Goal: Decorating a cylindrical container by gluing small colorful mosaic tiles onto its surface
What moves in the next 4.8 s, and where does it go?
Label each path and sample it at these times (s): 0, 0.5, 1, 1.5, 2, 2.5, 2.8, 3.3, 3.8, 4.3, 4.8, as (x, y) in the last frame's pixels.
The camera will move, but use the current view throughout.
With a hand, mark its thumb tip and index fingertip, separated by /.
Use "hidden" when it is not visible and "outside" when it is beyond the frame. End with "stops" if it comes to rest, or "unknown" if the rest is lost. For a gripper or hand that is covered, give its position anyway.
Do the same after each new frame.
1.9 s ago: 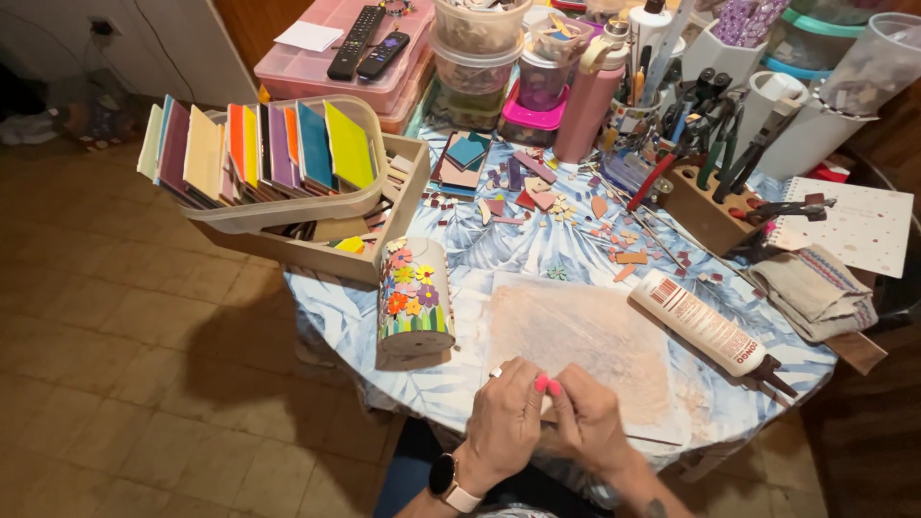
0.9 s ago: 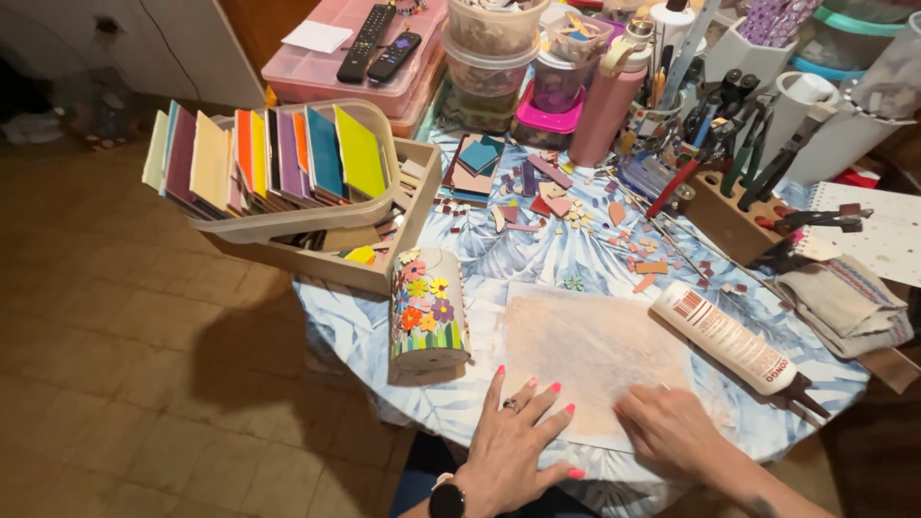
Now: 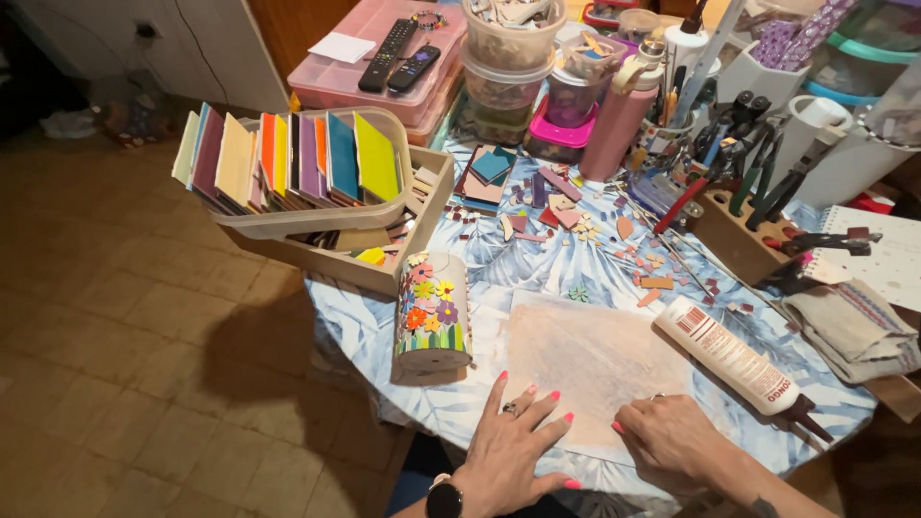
small yellow-green mosaic tile: hidden hidden hidden hidden (589, 388) (586, 404) (584, 406) (583, 408) (581, 411) (580, 413) (573, 421)
left hand: (567, 483)/(567, 424) (570, 490)/(568, 421) (573, 495)/(567, 421) (578, 463)/(574, 408) (586, 412)/(590, 383) (579, 420)/(592, 394) (579, 418)/(593, 391) (563, 470)/(562, 433) (565, 486)/(563, 425) (579, 433)/(583, 405) (574, 431)/(587, 411)
right hand: (616, 427)/(638, 435) (538, 335)/(553, 345) (560, 369)/(569, 373) (644, 408)/(648, 410) (597, 385)/(591, 415) (595, 391)/(589, 426) (589, 401)/(586, 428) (572, 388)/(580, 392) (698, 455)/(715, 457) (587, 415)/(564, 419) (585, 413)/(590, 441)

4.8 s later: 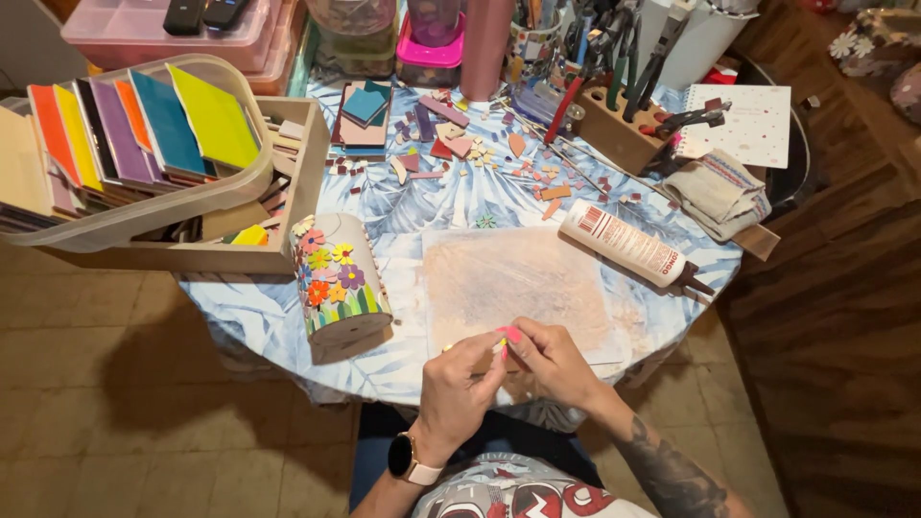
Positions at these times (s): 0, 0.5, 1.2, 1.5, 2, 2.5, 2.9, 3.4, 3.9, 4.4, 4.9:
small yellow-green mosaic tile: (498, 345) hidden hidden hidden (495, 313) (488, 319) hidden hidden hidden (514, 328) hidden
left hand: (500, 354)/(507, 333) (503, 401)/(492, 355) (500, 411)/(489, 350) (499, 415)/(489, 352) (483, 335)/(484, 304) (486, 332)/(489, 307) (498, 346)/(484, 318) (497, 375)/(484, 336) (496, 361)/(490, 326) (500, 335)/(517, 345) (519, 355)/(526, 362)
right hand: (508, 334)/(518, 358) (514, 338)/(527, 341) (476, 298)/(494, 303) (531, 338)/(539, 332) (502, 309)/(502, 329) (497, 315)/(504, 332) (500, 310)/(510, 317) (502, 314)/(511, 318) (543, 308)/(557, 313) (522, 318)/(523, 337) (541, 362)/(533, 353)

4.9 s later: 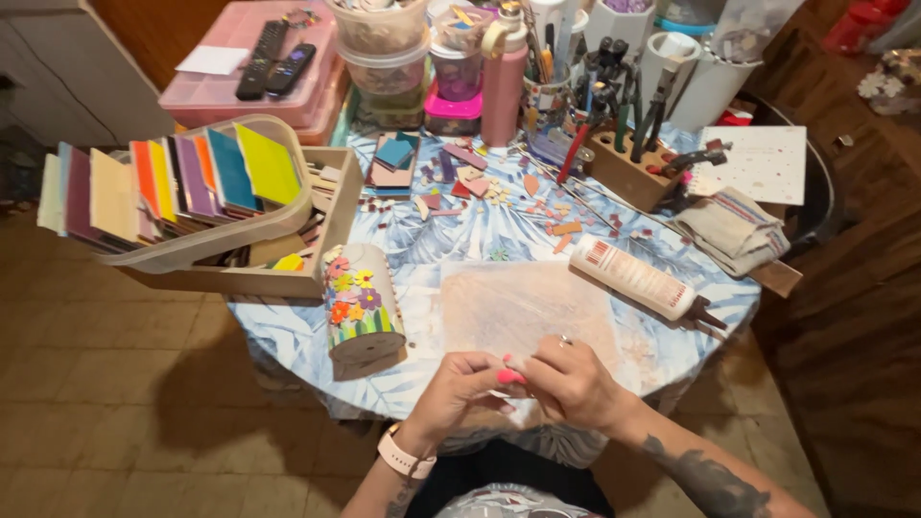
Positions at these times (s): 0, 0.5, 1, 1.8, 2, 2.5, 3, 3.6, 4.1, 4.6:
small yellow-green mosaic tile: hidden hidden hidden (476, 356) (477, 356) (480, 368) (459, 355) (458, 343) (458, 347) (454, 349)
white glue bottle: (636, 279) (625, 272) (651, 198) (630, 242) (635, 247) (607, 231) (639, 269) stops
left hand: (511, 373)/(519, 382) (477, 376)/(476, 379) (473, 359)/(459, 358) (481, 362)/(471, 358) (484, 364)/(472, 359) (487, 374)/(478, 369) (444, 341)/(455, 337) (458, 343)/(468, 342) (457, 345)/(467, 351) (451, 348)/(468, 356)
right hand: (524, 376)/(519, 369) (641, 308)/(671, 275) (606, 288)/(606, 218) (570, 323)/(580, 252) (566, 324)/(582, 256) (587, 304)/(600, 249) (544, 306)/(549, 288) (461, 359)/(450, 345) (456, 362)/(456, 347) (452, 365)/(450, 354)

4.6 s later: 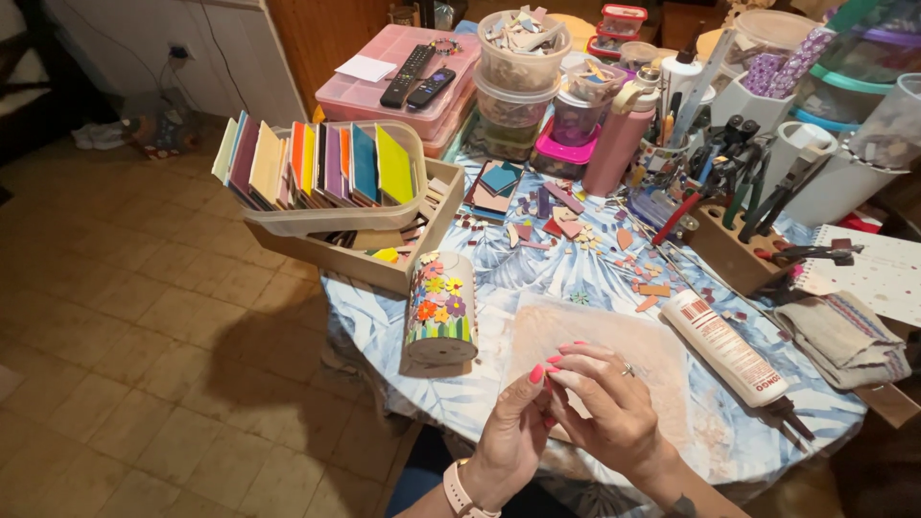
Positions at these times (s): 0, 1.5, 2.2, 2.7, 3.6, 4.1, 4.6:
small yellow-green mosaic tile: (547, 371) (468, 286) stops
left hand: (539, 370)/(553, 383) (434, 302)/(441, 294) (434, 304)/(440, 294) (434, 303)/(440, 296) (432, 308)/(439, 301) stops
right hand: (550, 384)/(552, 373) (469, 284)/(467, 273) stops

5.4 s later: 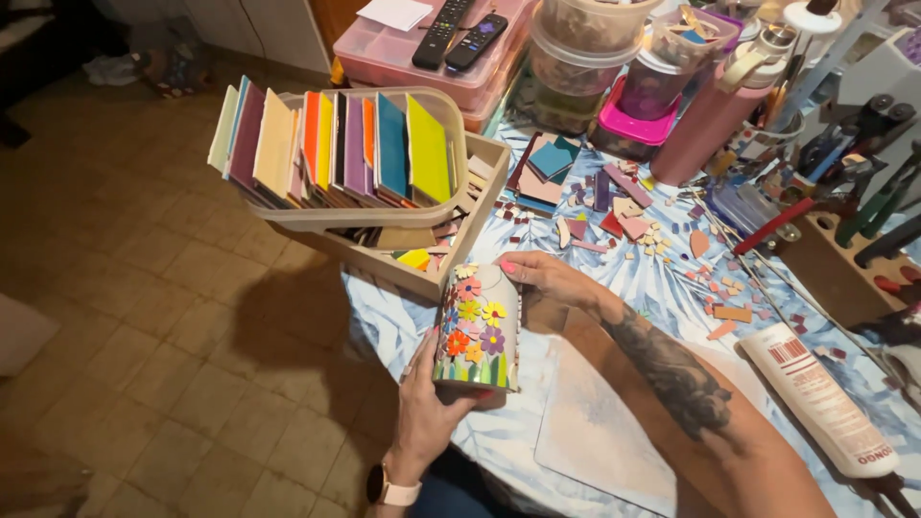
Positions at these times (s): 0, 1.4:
cylindrical container with mosaic flowers: (479, 328) (447, 371)
left hand: (485, 392)/(431, 330) (404, 331)/(425, 334)
right hand: (505, 269)/(491, 280) (470, 389)/(470, 374)

